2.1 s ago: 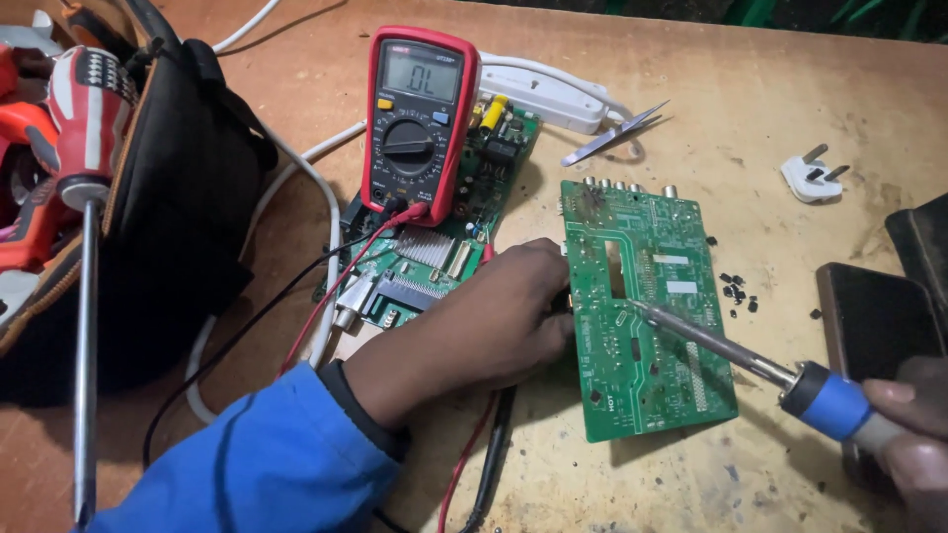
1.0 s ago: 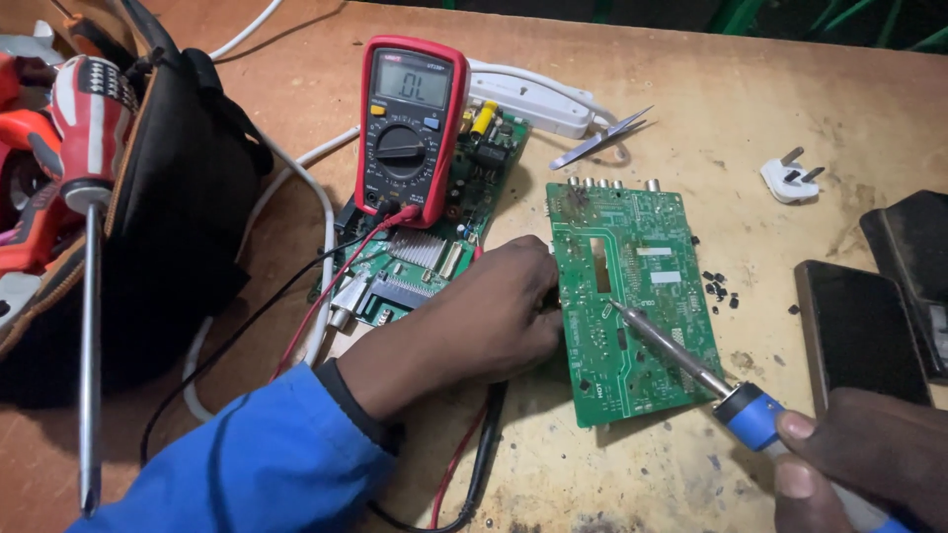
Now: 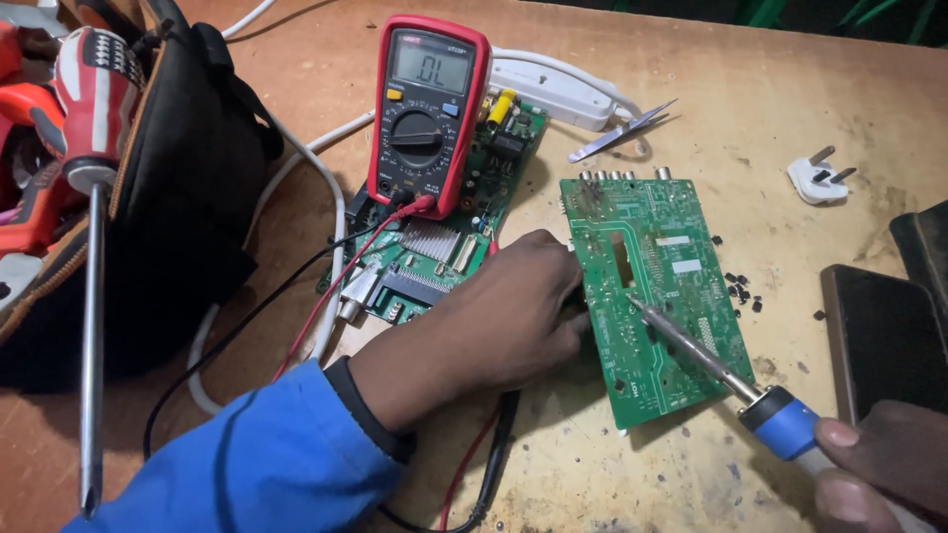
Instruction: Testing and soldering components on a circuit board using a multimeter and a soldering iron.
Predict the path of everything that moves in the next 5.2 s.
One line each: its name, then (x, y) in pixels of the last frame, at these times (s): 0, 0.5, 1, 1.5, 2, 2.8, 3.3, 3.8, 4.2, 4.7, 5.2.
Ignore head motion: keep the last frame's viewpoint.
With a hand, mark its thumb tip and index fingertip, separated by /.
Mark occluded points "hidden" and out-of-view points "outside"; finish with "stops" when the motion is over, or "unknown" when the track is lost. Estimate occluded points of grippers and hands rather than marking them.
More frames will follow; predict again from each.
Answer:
blue-handled soldering iron: (784, 423) (778, 426) (761, 429) (761, 428) (779, 416) (733, 431) (753, 413) (758, 414) (762, 415) (769, 397) (772, 378)
green circuit board with slot and white labels: (653, 298) (655, 298) (656, 298) (660, 297) (660, 295) (661, 296) (661, 289) (658, 289) (662, 292) (664, 289) (664, 242)
left hand: (587, 318)/(567, 311) (585, 319)/(554, 314) (572, 323)/(555, 313) (560, 300)/(552, 320) (554, 310)/(550, 314) (579, 319)/(572, 314) (589, 307)/(588, 307) (588, 307)/(585, 303) (589, 314)/(583, 308) (562, 309)/(574, 303) (571, 297)/(575, 293)
right hand: (832, 464)/(830, 446) (796, 429)/(865, 512) (803, 448)/outside (796, 438)/(817, 509) (795, 417)/(855, 486) (767, 478)/(758, 448) (791, 407)/(783, 493) unknown

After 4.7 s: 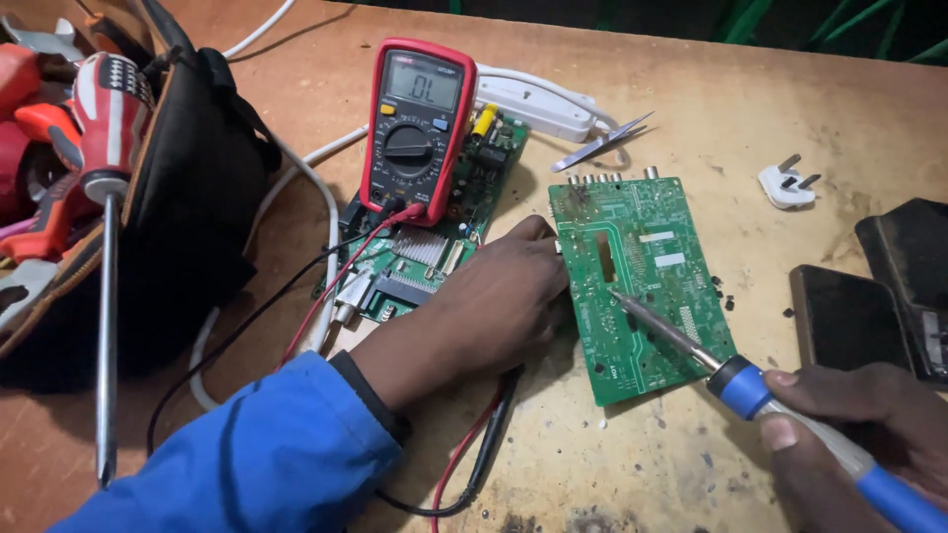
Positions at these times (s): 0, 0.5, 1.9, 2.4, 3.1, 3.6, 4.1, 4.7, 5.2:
blue-handled soldering iron: (742, 388) (744, 369) (676, 224) (699, 223) (696, 237) (670, 263) (691, 276) (692, 280) (700, 287)
green circuit board with slot and white labels: (641, 287) (641, 243) (601, 237) stops
black cylindrical capacitor: hidden (585, 298) (607, 292) (621, 296) (623, 295) (607, 324) (630, 346) (629, 362) (633, 348)
left hand: (548, 309)/(559, 302) (557, 297)/(561, 294) (621, 310)/(596, 326) (631, 308)/(584, 329) (629, 319)/(629, 313) (619, 338)/(584, 344) (626, 355)/(571, 375) (634, 371)/(560, 382) (635, 358)/(588, 383)
right hand: (770, 432)/(781, 387) (779, 395)/(785, 371) (655, 299)/(680, 253) (675, 270)/(709, 240) (671, 300)/(705, 258) (654, 319)/(681, 279) (674, 341)/(714, 300) (674, 358)/(712, 298) (668, 359)/(695, 335)

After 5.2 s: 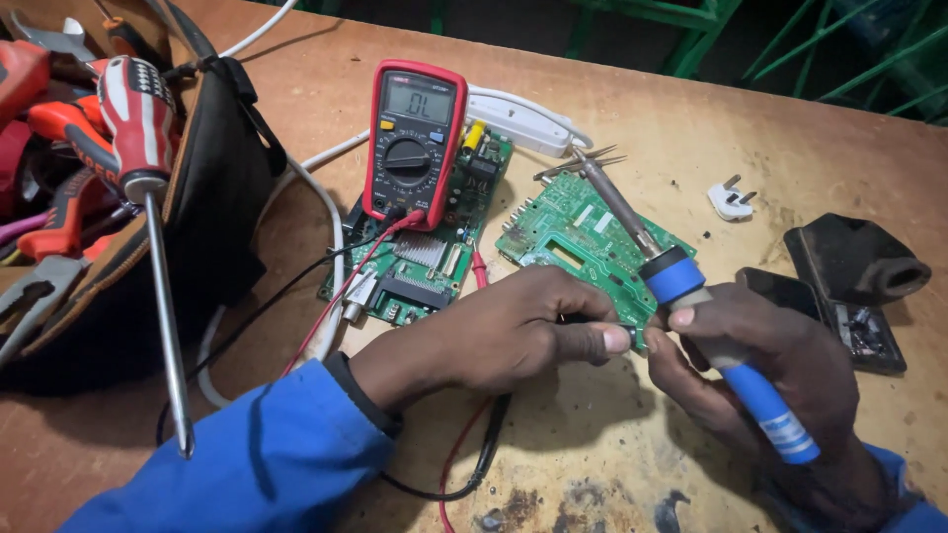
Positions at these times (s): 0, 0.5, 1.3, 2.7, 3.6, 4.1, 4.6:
blue-handled soldering iron: (677, 284) (680, 279) (691, 261) (692, 252) outside (934, 316) (921, 311)
green circuit board with slot and white labels: (590, 247) (590, 247) (590, 247) (590, 247) (590, 247) (590, 247) (607, 260)
black cylindrical capacitor: (625, 336) (615, 329) (612, 314) (607, 307) (768, 332) (714, 379) (559, 248)
left hand: (633, 342)/(590, 366) (626, 341)/(570, 351) (621, 328)/(602, 338) (619, 322)/(606, 328) (785, 375)/(753, 340) (730, 409)/(686, 398) (582, 269)/(566, 257)
right hand: (651, 346)/(675, 323) (652, 332)/(686, 313) (650, 320)/(712, 282) (660, 322)/(707, 273) outside outside/(867, 337) (670, 247)/(703, 223)

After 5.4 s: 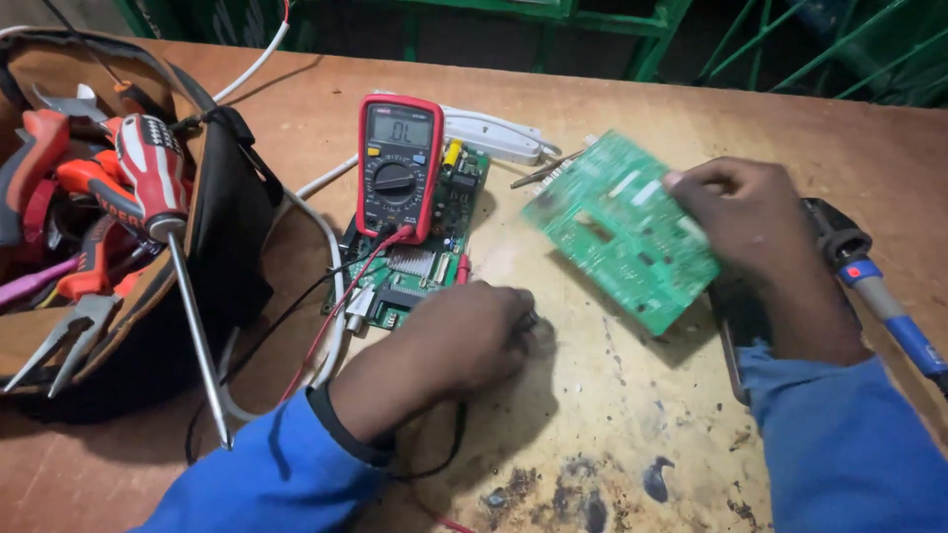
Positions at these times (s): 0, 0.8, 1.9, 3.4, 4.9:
green circuit board with slot and white labels: (630, 230) (655, 203) (548, 307) (567, 316) (567, 316)
black cylindrical capacitor: (527, 320) (595, 311) (480, 221) (512, 249) (529, 256)
left hand: (512, 342)/(506, 335) (610, 322)/(594, 337) (499, 212)/(495, 245) (522, 247)/(521, 252) (538, 257)/(528, 256)
right hand: (663, 180)/(669, 194) (706, 157)/(703, 182) (636, 244)/(631, 275) (739, 278)/(717, 272) (623, 242)/(624, 241)

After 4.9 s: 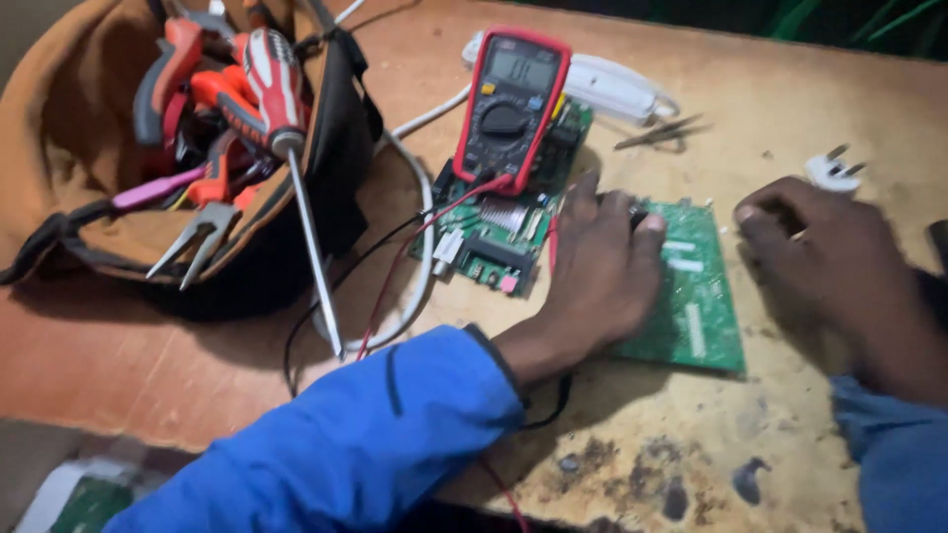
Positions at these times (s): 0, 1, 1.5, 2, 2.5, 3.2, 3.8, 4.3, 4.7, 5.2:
black cylindrical capacitor: (640, 218) (648, 210) (648, 211) (648, 212) (648, 217) (658, 220) (701, 227) (686, 255) (693, 260) (695, 265)
left hand: (654, 218)/(636, 218) (661, 216)/(646, 223) (661, 218)/(646, 219) (660, 216)/(645, 221) (663, 221)/(644, 230) (675, 223)/(654, 232) (745, 231)/(695, 243) (717, 268)/(694, 265) (727, 280)/(700, 257) (728, 288)/(696, 255)
right hand: (749, 215)/(748, 216) (735, 217)/(740, 221) (731, 219)/(733, 225) (731, 218)/(737, 221) (837, 180)/(829, 192) (785, 215)/(756, 225) (901, 187)/(854, 173) (845, 209)/(795, 208) (814, 219)/(760, 224) (760, 271)/(756, 238)

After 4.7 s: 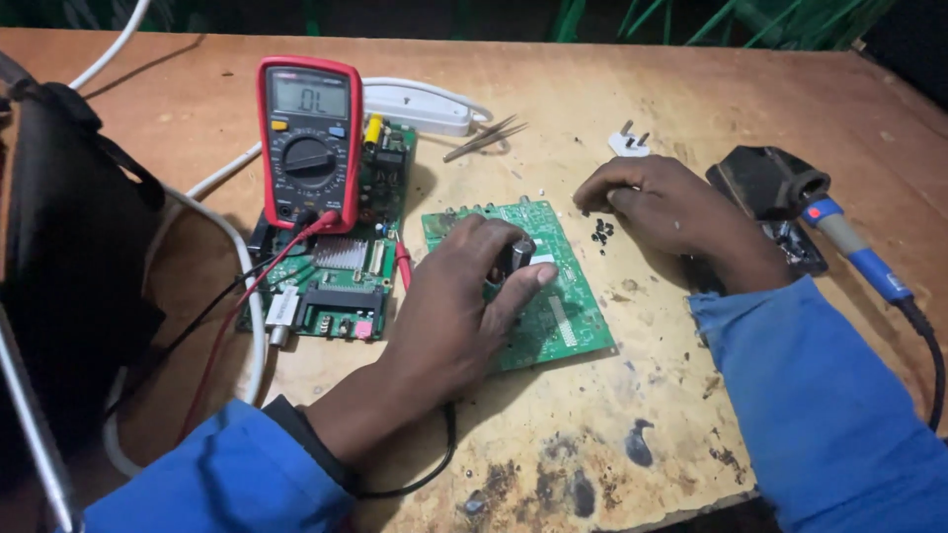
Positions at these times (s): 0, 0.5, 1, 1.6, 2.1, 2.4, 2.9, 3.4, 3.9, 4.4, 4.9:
black cylindrical capacitor: (520, 256) (524, 260) (526, 255) (524, 252) (525, 258) (525, 259) (540, 227) (586, 192) (579, 200) (579, 199) hidden
left hand: (550, 268)/(527, 251) (554, 274)/(522, 250) (525, 276)/(516, 249) (534, 273)/(523, 246) (535, 277)/(522, 256) (533, 279)/(520, 262) (526, 266)/(519, 251) (481, 239)/(496, 217) (451, 213)/(461, 196) (468, 212)/(463, 194) (474, 241)/(472, 226)
right hand: (616, 192)/(578, 206) (588, 247)/(579, 219) (551, 260)/(537, 224) (540, 241)/(521, 227) (543, 236)/(526, 228) (530, 243)/(529, 248) (553, 203)/(552, 212) (597, 168)/(598, 172) (588, 179)/(585, 182) (593, 163)/(601, 156) (552, 196)/(555, 200)

